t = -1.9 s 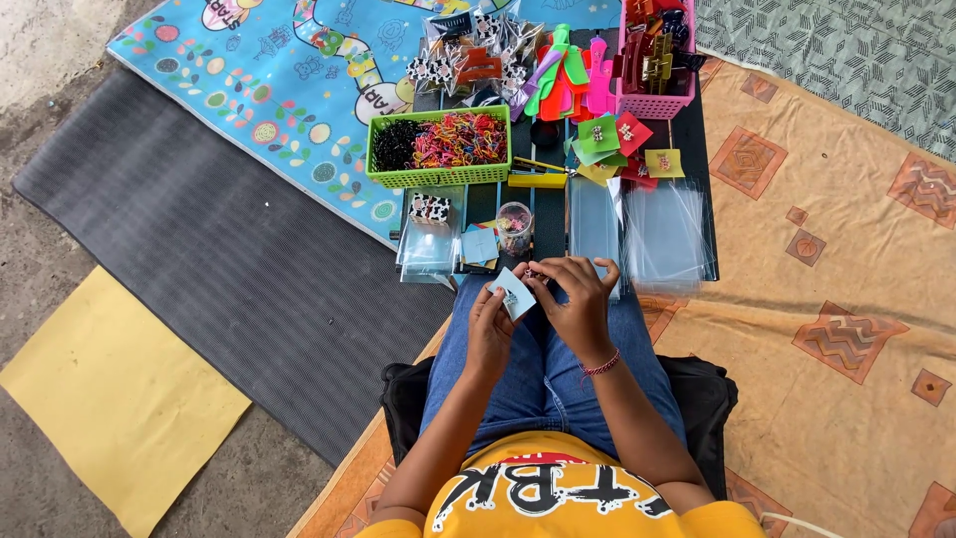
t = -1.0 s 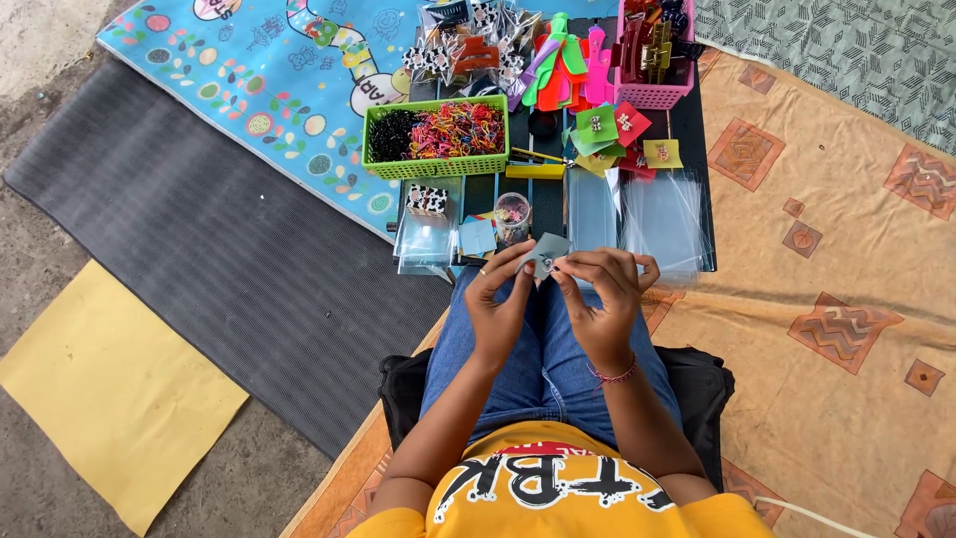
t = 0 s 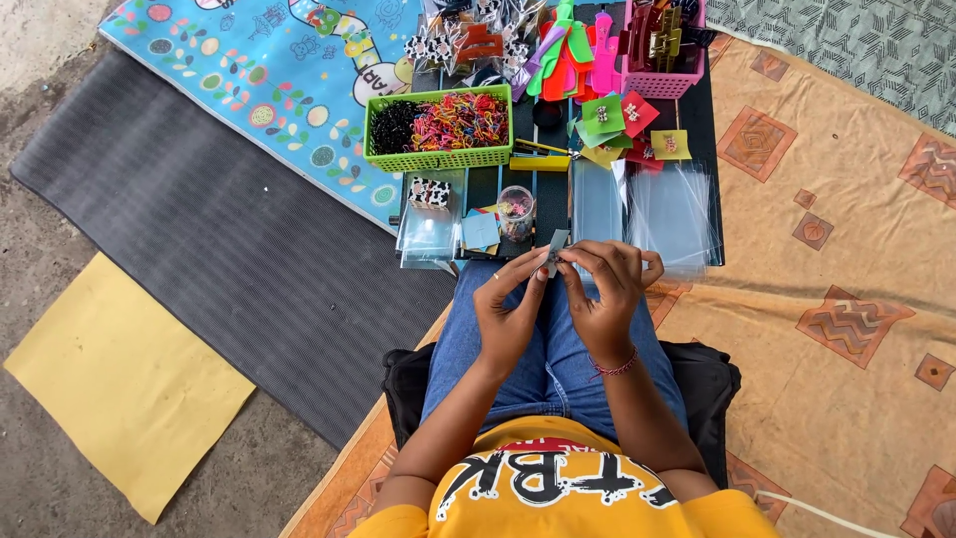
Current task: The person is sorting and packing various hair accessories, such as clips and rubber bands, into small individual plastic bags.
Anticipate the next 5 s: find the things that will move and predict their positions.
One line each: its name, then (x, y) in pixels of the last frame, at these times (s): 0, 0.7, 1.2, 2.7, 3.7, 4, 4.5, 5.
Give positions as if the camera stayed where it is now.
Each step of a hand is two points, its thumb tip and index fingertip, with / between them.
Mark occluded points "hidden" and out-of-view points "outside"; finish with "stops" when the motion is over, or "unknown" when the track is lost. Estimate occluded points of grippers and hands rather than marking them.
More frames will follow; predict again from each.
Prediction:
pale blue paper card: (556, 251) (558, 252) (554, 255) (541, 265) (646, 149) (651, 150) (660, 151) (660, 151)
left hand: (546, 269)/(549, 254) (547, 272)/(552, 258) (536, 266)/(542, 254) (531, 266)/(526, 265) (534, 284)/(537, 283) (536, 286)/(539, 284) (496, 249)/(493, 224) (500, 238)/(489, 225)
right hand: (556, 253)/(557, 251) (555, 259)/(560, 252) (545, 265)/(558, 246) (559, 263)/(568, 237) (646, 159)/(655, 140) (625, 181)/(626, 160) (587, 242)/(568, 235) (575, 246)/(555, 237)

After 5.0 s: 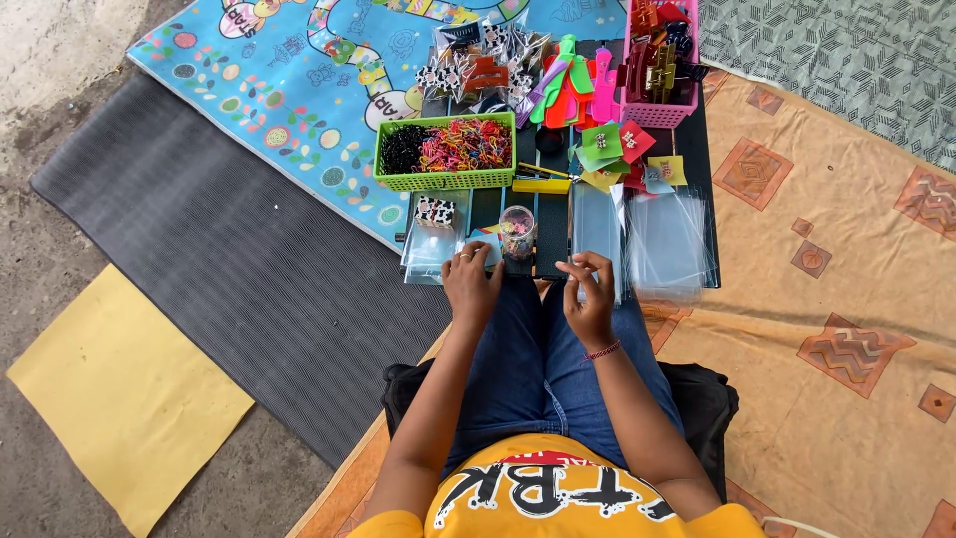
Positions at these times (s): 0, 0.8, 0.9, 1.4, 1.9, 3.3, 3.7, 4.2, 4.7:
pale blue paper card: (484, 244) (486, 243) (485, 242) (481, 245) (479, 246) (470, 255) (469, 256) (473, 259) (481, 266)
left hand: (501, 262)/(491, 249) (489, 250)/(486, 249) (486, 249)/(487, 249) (488, 255)/(488, 254) (485, 254)/(482, 256) (454, 264)/(460, 263) (453, 264)/(459, 263) (456, 265)/(463, 267) (467, 269)/(472, 268)
right hand: (575, 271)/(555, 262) (574, 272)/(553, 265) (574, 272)/(553, 264) (572, 269)/(550, 264) (572, 269)/(550, 263) (497, 245)/(508, 237) (506, 247)/(513, 242) (508, 243)/(514, 233) (511, 231)/(511, 227)

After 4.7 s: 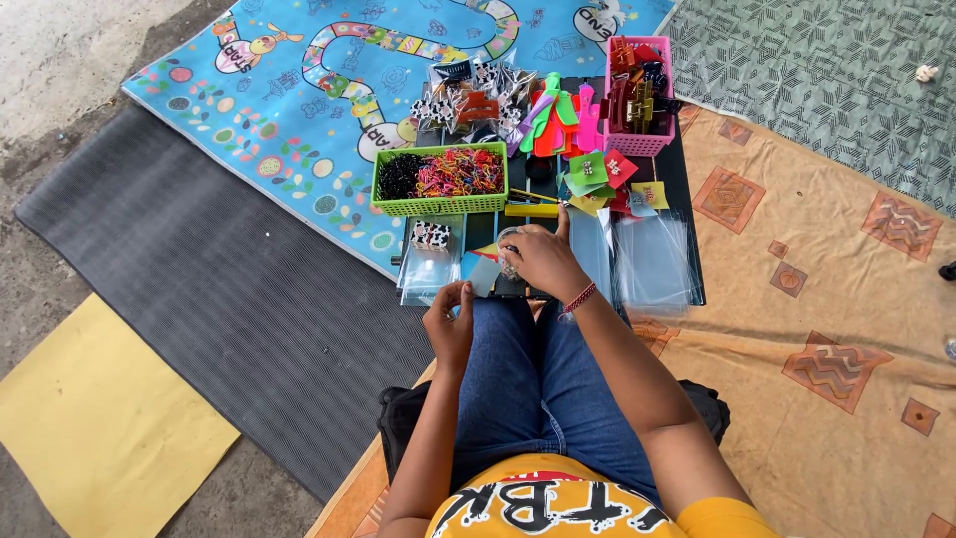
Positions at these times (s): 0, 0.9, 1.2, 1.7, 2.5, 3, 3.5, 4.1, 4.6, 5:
pale blue paper card: (482, 276) (482, 278) (482, 278) (488, 276) (507, 274) (530, 256) (541, 258) (542, 265) stops
tiny yellowish hair accessory: hidden hidden hidden (585, 237) (578, 250) (570, 264) (546, 273) (548, 274) (560, 274) (560, 277)
left hand: (465, 285)/(470, 284) (471, 295)/(473, 287) (472, 290)/(476, 275) (481, 285)/(483, 268) (496, 280)/(503, 267) (525, 273)/(530, 252) (539, 280)/(543, 264) (539, 284)/(542, 272) (543, 285)/(508, 243) (546, 289)/(547, 276)
right hand: (507, 250)/(506, 246) (505, 238)/(503, 234) (504, 227)/(498, 225) (591, 240)/(590, 219) (605, 421)/(603, 432) (579, 265)/(554, 246) (552, 275)/(533, 262) (549, 278)/(549, 269) (560, 279)/(563, 271) (558, 279)/(563, 275)

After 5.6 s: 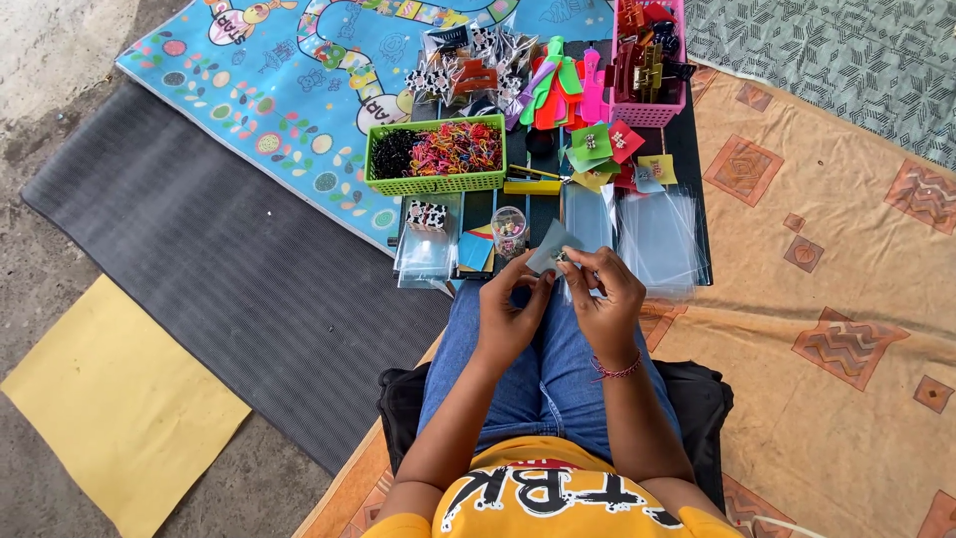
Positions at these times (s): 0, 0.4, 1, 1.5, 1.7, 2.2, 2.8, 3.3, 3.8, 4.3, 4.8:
pale blue paper card: (554, 250) (558, 251) (537, 256) (609, 163) (614, 133) (604, 182) (616, 173) (612, 181) stops
tiny yellowish hair accessory: (562, 257) (558, 258) (537, 257) (608, 164) (612, 133) (611, 181) stops
tiny dark blue hair accessory: hidden hidden hidden hidden hidden (651, 152) (632, 184) (617, 211) (546, 256) (525, 267) (519, 287)
left hand: (548, 274)/(549, 246) (547, 271)/(549, 246) (516, 258)/(528, 252) (552, 315)/(562, 314) (569, 318)/(574, 316) (572, 319)/(578, 318) (572, 320)/(578, 319) (571, 322)/(577, 318) (540, 275)/(540, 259) (521, 270)/(522, 266) (519, 291)/(516, 283)
right hand: (561, 257)/(564, 248) (555, 260)/(563, 247) (555, 255)/(552, 269) (628, 164)/(621, 176) (634, 135)/(628, 139) (646, 160)/(641, 133) (595, 187)/(596, 186) (598, 197)/(596, 185) (543, 258)/(543, 248) (529, 271)/(529, 268) (520, 294)/(520, 284)

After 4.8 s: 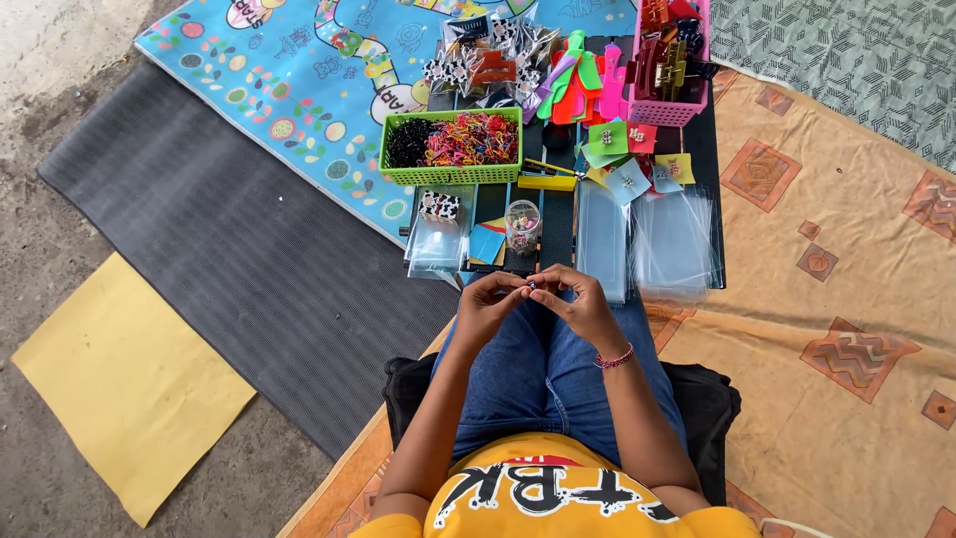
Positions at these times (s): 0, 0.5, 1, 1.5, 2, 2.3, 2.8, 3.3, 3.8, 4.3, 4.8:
bright blue paper card: (485, 244) (485, 244) (493, 245) (480, 235) (471, 224) (509, 256) (535, 276) (548, 283) (557, 288) stops
tiny dark blue hair accessory: (530, 285) (530, 291) (535, 285) (541, 282) (543, 279) (553, 274) (552, 279) (558, 282) (560, 285) stops
left hand: (530, 290)/(527, 281) (529, 294)/(528, 287) (503, 254)/(491, 234) (479, 240)/(479, 235) (457, 231)/(465, 230) (485, 266)/(503, 261) (533, 277)/(531, 264) (542, 279)/(548, 277) (549, 289)/(554, 282) (545, 274)/(554, 285) (546, 274)/(558, 283)
right hand: (531, 293)/(532, 282) (531, 298)/(532, 287) (539, 290)/(541, 283) (541, 288)/(545, 281) (544, 288)/(549, 281) (550, 283)/(558, 274) (555, 281)/(560, 278) (561, 282)/(564, 279) (562, 287)/(566, 284) stops

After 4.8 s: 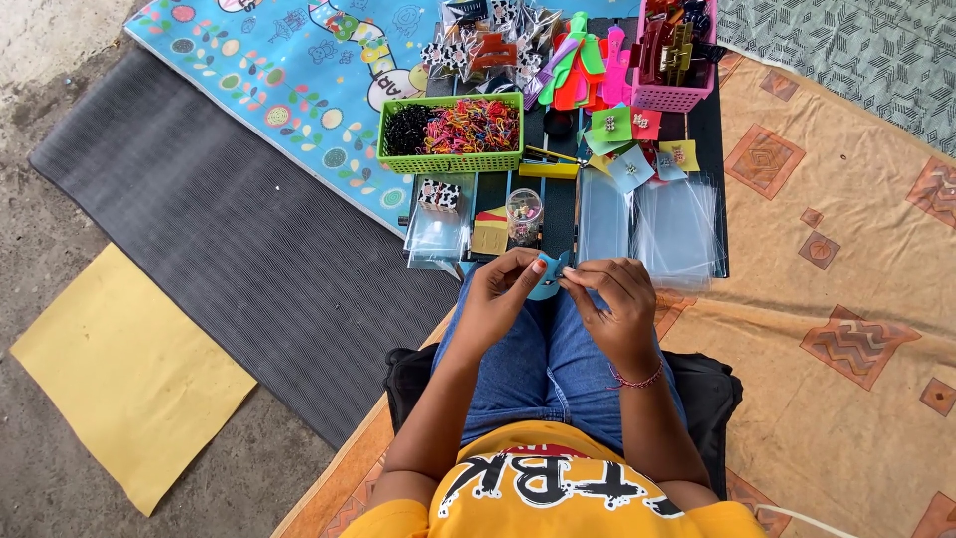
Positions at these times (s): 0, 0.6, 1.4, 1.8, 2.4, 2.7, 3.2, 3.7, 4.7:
bright blue paper card: (548, 275) (549, 279) (542, 270) (541, 306) (542, 305) (543, 306) (544, 304) (544, 304) (533, 288)
tiny dark blue hair accessory: (554, 276) (554, 276) (548, 267) (544, 304) (548, 304) (549, 304) (550, 302) hidden hidden
left hand: (540, 261)/(552, 270) (535, 261)/(550, 271) (528, 262)/(534, 263) (533, 299)/(536, 301) (539, 302)/(542, 300) (540, 302)/(542, 301) (540, 301)/(541, 299) (540, 301)/(541, 298) (524, 291)/(533, 281)
right hand: (563, 273)/(566, 273) (561, 277)/(564, 275) (561, 271)/(563, 259) (560, 231)/(551, 219) (488, 202)/(519, 223) (498, 203)/(522, 215) (516, 218)/(526, 215) (519, 212)/(524, 205) (519, 253)/(514, 241)

